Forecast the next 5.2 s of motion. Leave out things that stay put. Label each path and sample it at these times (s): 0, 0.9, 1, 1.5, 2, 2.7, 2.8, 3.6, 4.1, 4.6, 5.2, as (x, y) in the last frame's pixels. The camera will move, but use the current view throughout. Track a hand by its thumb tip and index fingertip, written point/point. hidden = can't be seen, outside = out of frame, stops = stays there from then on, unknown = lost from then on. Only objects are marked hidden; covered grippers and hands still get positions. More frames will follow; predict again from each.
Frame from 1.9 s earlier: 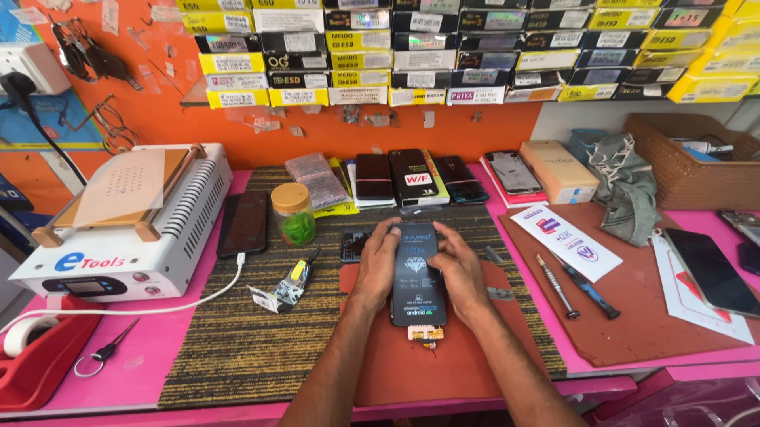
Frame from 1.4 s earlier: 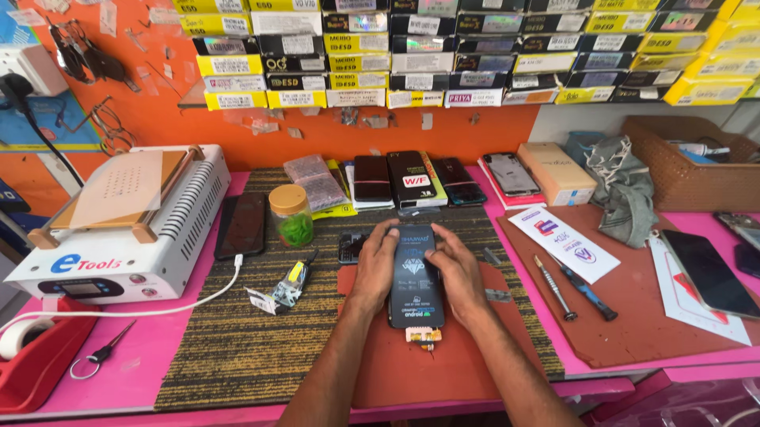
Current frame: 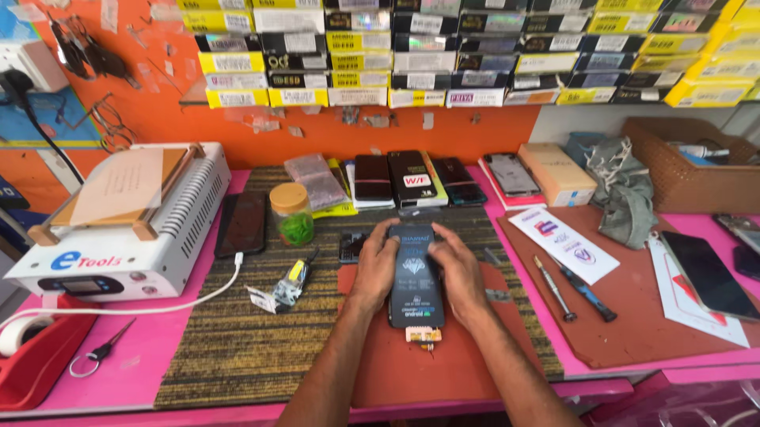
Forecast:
phone display panel with printed protective film: (416, 275) (414, 273) (415, 275) (415, 274) (415, 276) (415, 276) (415, 276) (422, 291) (418, 299) (410, 253) (415, 226)
left hand: (396, 239)/(401, 221) (402, 248)/(400, 219) (396, 232)/(401, 219) (403, 252)/(399, 220) (392, 231)/(400, 222) (392, 226)/(400, 223) (391, 225)/(402, 226) (403, 233)/(403, 245) (394, 246)/(392, 236) (387, 212)/(377, 195) (391, 240)/(404, 213)
right hand: (433, 248)/(431, 226) (439, 242)/(430, 227) (438, 242)/(431, 224) (432, 260)/(432, 228) (431, 253)/(430, 226) (437, 243)/(430, 228) (431, 246)/(430, 229) (438, 251)/(433, 242) (439, 255)/(429, 245) (429, 262)/(425, 236) (434, 245)/(432, 223)

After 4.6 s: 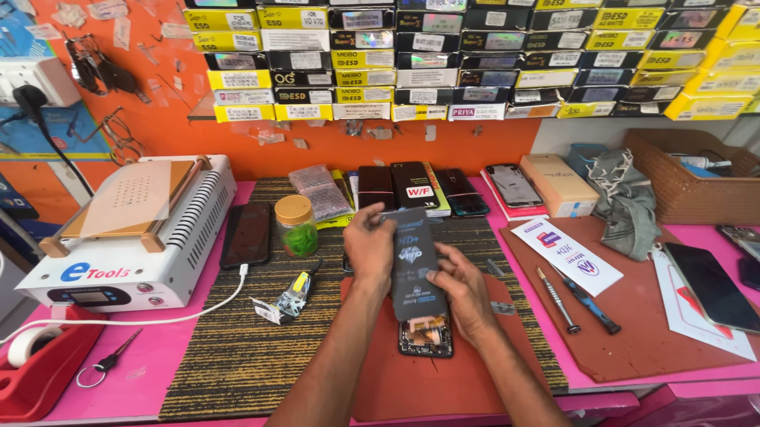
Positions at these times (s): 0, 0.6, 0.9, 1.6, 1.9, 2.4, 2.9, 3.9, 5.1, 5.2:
phone display panel with printed protective film: (414, 263) (420, 237) (425, 242) (424, 245) (427, 246) (428, 250) stops
left hand: (392, 222)/(383, 206) (396, 251)/(409, 223) (400, 255)/(414, 226) (411, 261)/(422, 239) (404, 244)/(421, 244) (407, 262)/(424, 247) stops
right hand: (433, 273)/(430, 246) (439, 256)/(436, 234) (441, 270)/(436, 241) (445, 254)/(435, 244) (441, 271)/(434, 244) (442, 257)/(435, 248) (440, 261)/(434, 249) (440, 271)/(433, 247) stops

